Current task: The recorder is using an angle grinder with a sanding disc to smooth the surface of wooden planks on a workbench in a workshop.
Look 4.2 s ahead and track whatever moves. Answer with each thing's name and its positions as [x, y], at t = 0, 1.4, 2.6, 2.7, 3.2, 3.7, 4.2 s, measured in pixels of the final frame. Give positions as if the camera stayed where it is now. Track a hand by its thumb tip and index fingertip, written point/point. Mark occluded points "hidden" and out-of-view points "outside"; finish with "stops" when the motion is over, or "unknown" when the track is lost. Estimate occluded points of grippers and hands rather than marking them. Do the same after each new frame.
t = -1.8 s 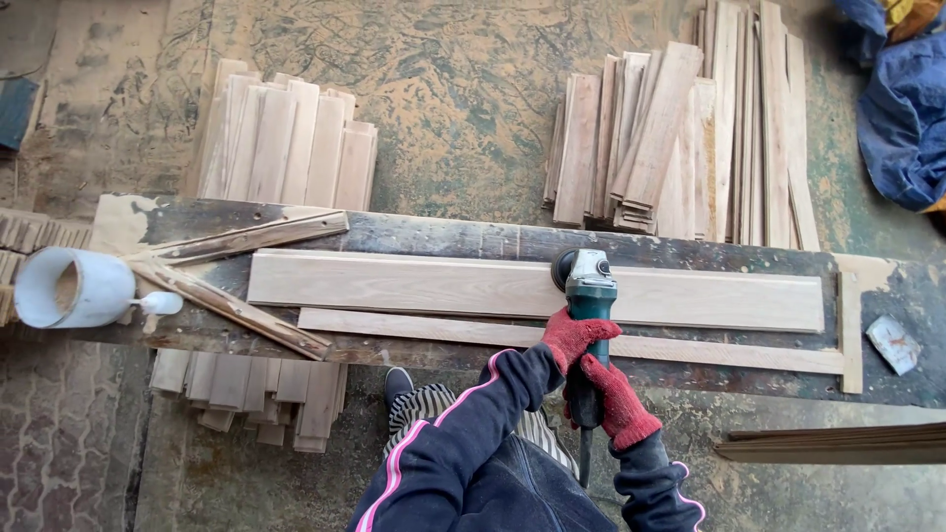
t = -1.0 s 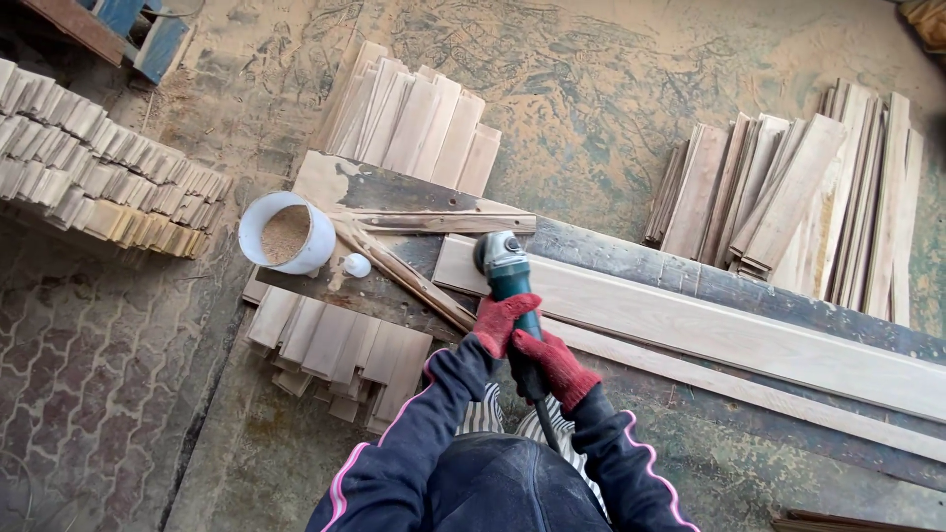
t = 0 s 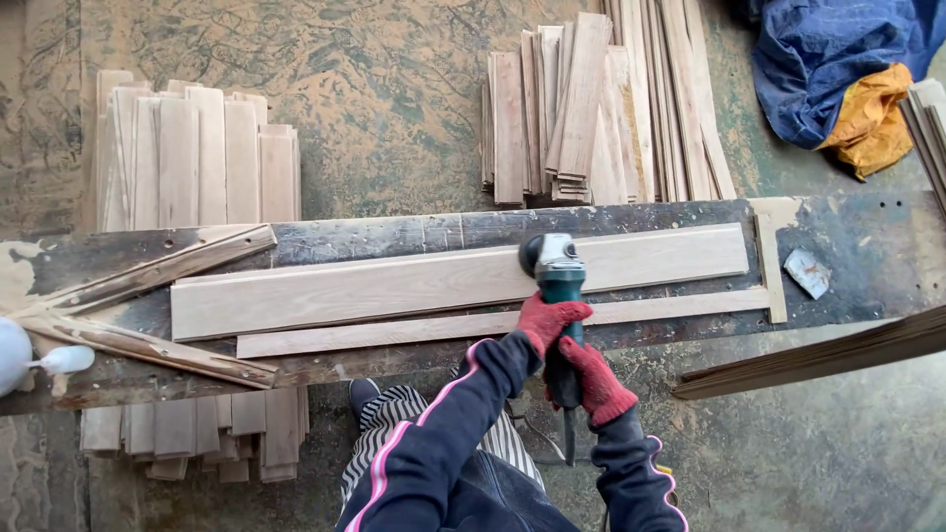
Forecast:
teal angle grinder with sanding disc: [560, 297] [302, 312] [518, 318] [489, 319] [319, 327] [365, 327] [563, 336]
left hand: [584, 311]/[566, 297] [336, 311]/[328, 306] [540, 342]/[531, 328] [508, 342]/[501, 329] [356, 328]/[350, 322] [401, 331]/[391, 322] [585, 360]/[571, 342]
right hand: [559, 342]/[556, 352] [306, 362]/[324, 365] [526, 373]/[512, 381] [497, 375]/[487, 381] [316, 382]/[334, 387] [361, 386]/[379, 391] [568, 387]/[548, 397]

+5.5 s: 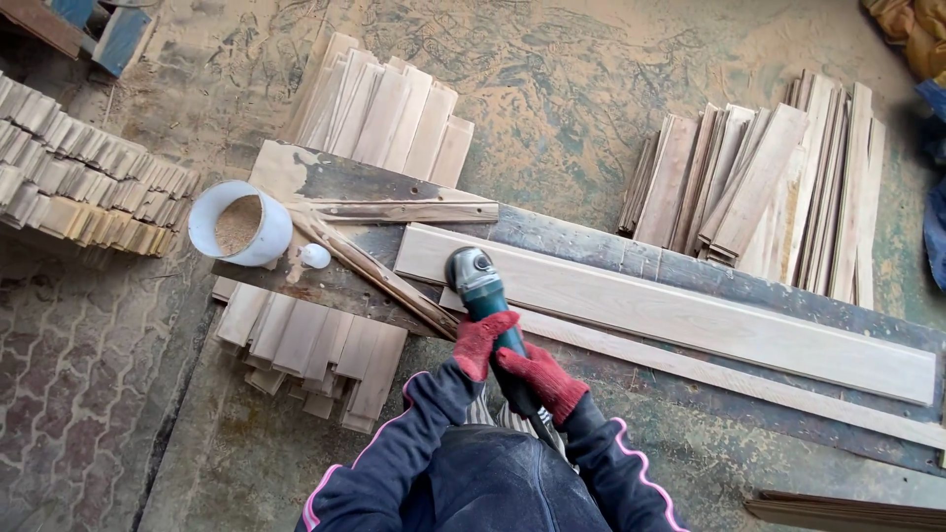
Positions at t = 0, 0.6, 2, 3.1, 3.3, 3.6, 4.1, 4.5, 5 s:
teal angle grinder with sanding disc: [488, 307] [645, 337] [651, 347] [587, 315] [675, 347] [692, 361] [557, 309] [452, 283] [608, 342]
left hand: [518, 317]/[502, 312] [662, 359]/[643, 341] [677, 371]/[659, 356] [610, 326]/[589, 312] [699, 368]/[678, 352] [721, 390]/[694, 373] [579, 326]/[566, 315] [482, 288]/[467, 283] [628, 365]/[613, 344]
right hand: [494, 359]/[504, 366] [636, 380]/[631, 395] [649, 401]/[630, 405] [587, 364]/[585, 374] [666, 393]/[638, 400] [680, 408]/[646, 410] [558, 362]/[550, 369] [459, 330]/[468, 339] [599, 392]/[594, 401]

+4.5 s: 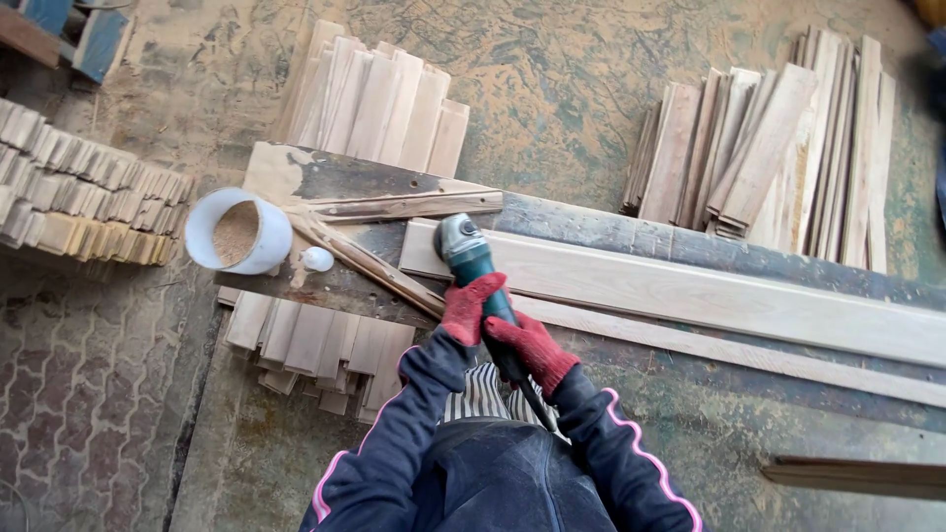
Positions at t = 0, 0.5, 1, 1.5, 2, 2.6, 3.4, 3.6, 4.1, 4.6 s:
teal angle grinder with sanding disc: [476, 276] [642, 326] [652, 336] [504, 309] [660, 334] [706, 359] [550, 305] [598, 311] [855, 414] outside
left hand: [507, 279]/[490, 274] [664, 349]/[646, 328] [678, 361]/[661, 343] [532, 315]/[519, 312] [683, 354]/[662, 335] [740, 388]/[717, 367] [578, 315]/[559, 310] [622, 324]/[602, 315] [884, 446]/[874, 434] outside
right hand: [488, 325]/[496, 332] [637, 379]/[631, 388] [648, 393]/[629, 397] [517, 366]/[523, 366] [660, 389]/[653, 397] [700, 414]/[678, 415] [559, 358]/[563, 365] [597, 363]/[598, 371] [832, 462]/[789, 450] outside/[912, 507]

